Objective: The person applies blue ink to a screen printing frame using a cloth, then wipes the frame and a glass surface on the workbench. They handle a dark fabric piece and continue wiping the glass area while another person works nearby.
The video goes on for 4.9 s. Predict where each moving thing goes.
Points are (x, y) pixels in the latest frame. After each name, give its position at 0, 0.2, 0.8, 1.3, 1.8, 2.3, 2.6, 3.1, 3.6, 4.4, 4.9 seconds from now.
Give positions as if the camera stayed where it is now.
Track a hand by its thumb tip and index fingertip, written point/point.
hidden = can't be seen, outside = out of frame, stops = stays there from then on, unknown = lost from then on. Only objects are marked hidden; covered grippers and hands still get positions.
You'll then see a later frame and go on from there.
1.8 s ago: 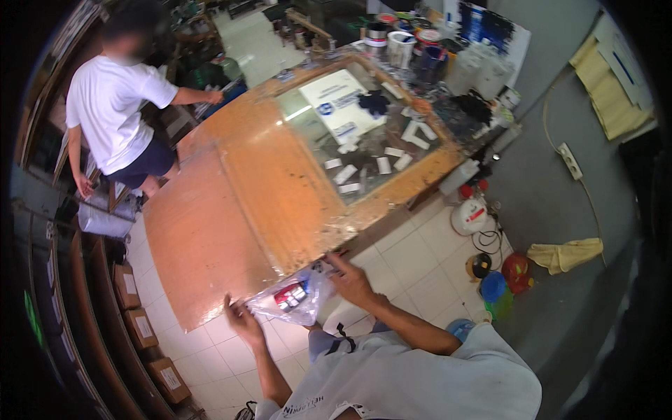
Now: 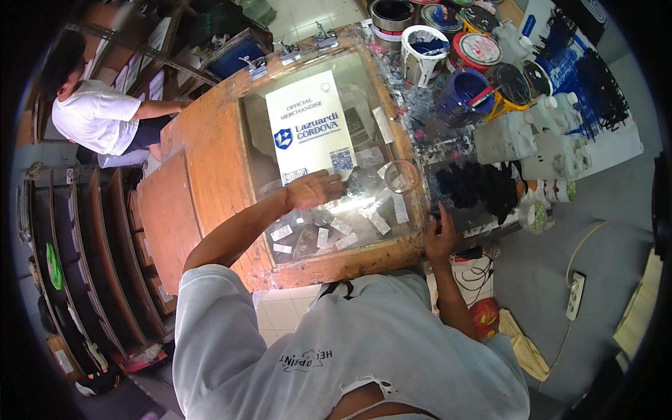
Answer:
strip of clear tape: (352, 189) (340, 185) (281, 263) (297, 258) hidden hidden hidden hidden hidden hidden hidden
left hand: (325, 194)/(341, 188) (322, 196)/(332, 192) (288, 267)/(279, 253) (298, 258)/(280, 245) (257, 255)/(242, 248) (253, 259)/(243, 252) stops
right hand: (435, 219)/(441, 203) (430, 216)/(438, 197) (443, 201)/(454, 182) (446, 191)/(458, 175) (425, 200)/(441, 187) (431, 199)/(447, 185) (428, 199)/(445, 185) (429, 200)/(445, 183) (430, 198)/(443, 184) (425, 203)/(436, 190) (422, 203)/(430, 191)

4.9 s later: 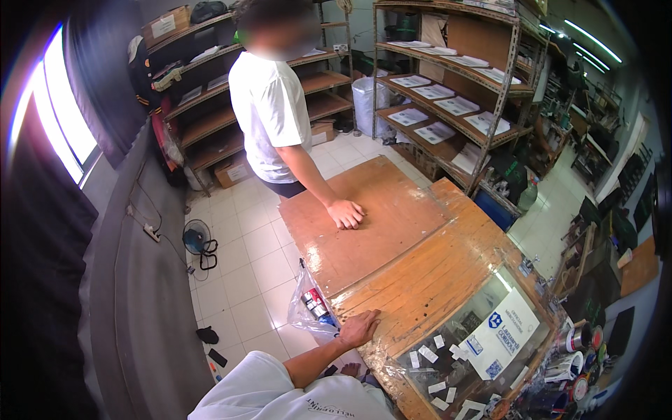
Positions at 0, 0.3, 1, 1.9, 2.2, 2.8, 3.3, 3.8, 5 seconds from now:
left hand: (379, 323)/(378, 313) (379, 323)/(379, 313) (411, 261)/(403, 268) (376, 318)/(373, 305) (375, 317)/(372, 306) (375, 318)/(372, 308) (374, 318)/(371, 307) (374, 317)/(369, 307) (410, 272)/(412, 279)
right hand: outside outside (512, 306)/(482, 282) (481, 373)/(488, 369) (477, 390)/(485, 390) (479, 389)/(487, 389) (477, 393)/(487, 391) (477, 391)/(487, 390) (461, 307)/(481, 288)

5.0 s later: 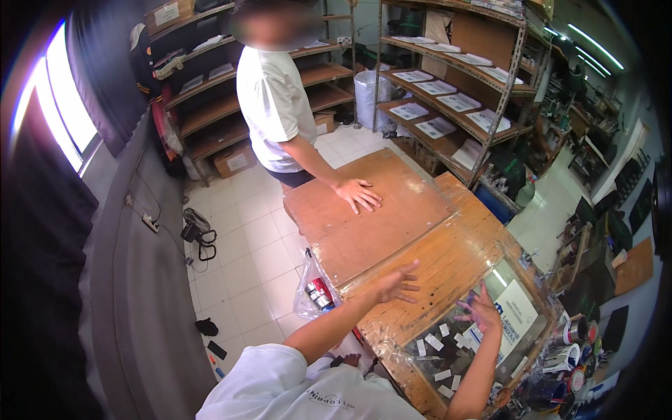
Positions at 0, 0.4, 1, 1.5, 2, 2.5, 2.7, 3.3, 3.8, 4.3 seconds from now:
left hand: (417, 261)/(417, 269) (406, 267)/(402, 267) (244, 209)/(247, 219) (307, 255)/(308, 260) (314, 236)/(312, 237) (317, 327)/(318, 331) (323, 315)/(319, 310) (387, 303)/(382, 285) (386, 302)/(382, 285) (369, 235)/(377, 240)
right hand: (466, 296)/(483, 278) (454, 288)/(468, 276) (355, 211)/(353, 216) (378, 255)/(380, 251) (419, 257)/(396, 258) (483, 370)/(503, 367) (476, 384)/(497, 380) (473, 384)/(496, 380) (470, 383)/(494, 380) (489, 385)/(512, 371)

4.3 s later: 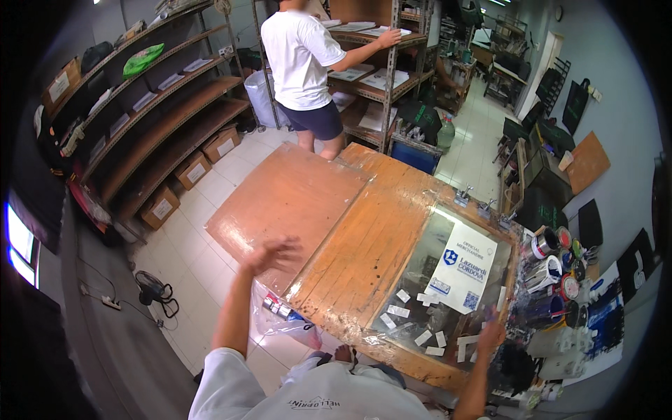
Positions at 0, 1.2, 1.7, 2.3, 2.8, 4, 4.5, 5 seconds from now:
roll of clear tape with brown core: hidden (495, 332) (515, 337) stops
strip of clear tape: hidden (470, 310) (482, 303) (453, 271) (365, 311) hidden hidden hidden
strip of clear tape: hidden hidden hidden hidden hidden (495, 262) (493, 267) (405, 280)
left hand: (284, 237)/(297, 238) (464, 314)/(470, 304) (472, 305)/(487, 299) (448, 268)/(454, 249) (362, 311)/(369, 292) (484, 266)/(496, 256) (479, 270)/(497, 264) (401, 283)/(408, 266)
right hand: (477, 327)/(494, 304) (482, 350)/(491, 343) (498, 353)/(513, 341) (472, 364)/(485, 354) (480, 360)/(493, 347) (467, 366)/(479, 355) (468, 367)/(482, 353) (480, 360)/(490, 351)

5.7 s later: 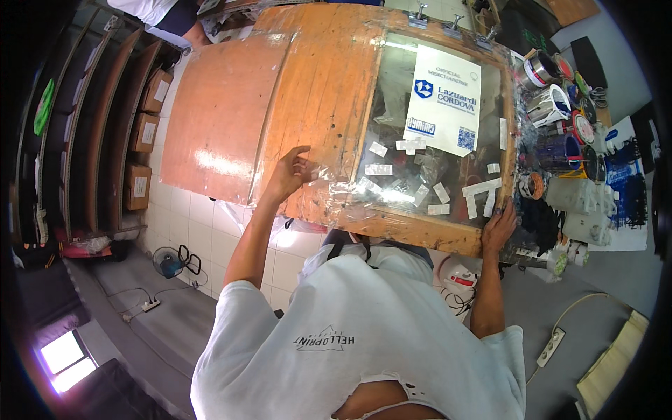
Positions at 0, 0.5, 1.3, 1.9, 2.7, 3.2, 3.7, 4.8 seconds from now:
dark wiping cloth: (541, 224) (541, 224) (540, 227) (587, 213) (439, 121) (441, 110) (446, 115) (446, 115)
translucent plastic solvent bottle: (580, 226) (580, 226) (580, 226) (580, 226) (580, 226) (574, 212) (588, 205) (599, 234)
strip of clear tape: (320, 174) (306, 184) hidden hidden hidden hidden hidden hidden
left hand: (315, 175)/(310, 148) (300, 188)/(291, 154) (431, 177)/(430, 155) (347, 127)/(325, 115) (368, 122)/(358, 109) (445, 140)/(444, 119) (371, 140)/(357, 120) (364, 158)/(346, 140)
right hand: (499, 211)/(510, 198) (496, 215)/(508, 199) (537, 218)/(541, 212) (614, 216)/(612, 210) (565, 193)/(579, 214) (579, 219)/(596, 226) (586, 207)/(597, 219) (591, 247)/(601, 265)

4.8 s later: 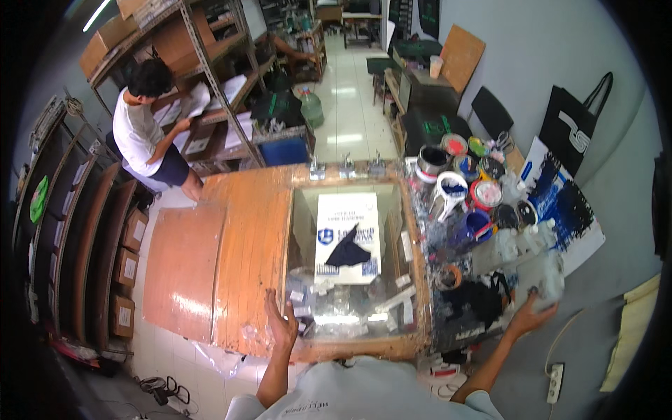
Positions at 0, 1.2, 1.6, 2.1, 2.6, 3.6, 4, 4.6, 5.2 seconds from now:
dark wiping cloth: (348, 251) (348, 251) (348, 251) (348, 251) (357, 257) (331, 219) (321, 249) (375, 248) (376, 229)
translucent plastic solvent bottle: (541, 275) (400, 278) (508, 291) (524, 273) (512, 270) stops
left hand: (287, 302)/(272, 290) (244, 314)/(230, 305) (257, 279)/(241, 271) (270, 272)/(258, 264) (272, 275)/(261, 269) (275, 271)/(266, 265) stops
right hand: (539, 291)/(558, 297) (387, 283)/(402, 265) (500, 294)/(522, 293) (517, 288)/(533, 286) (341, 284)/(354, 254) (312, 241)/(328, 215) (300, 273)/(319, 245) (354, 267)/(378, 245) (352, 237)/(372, 220)

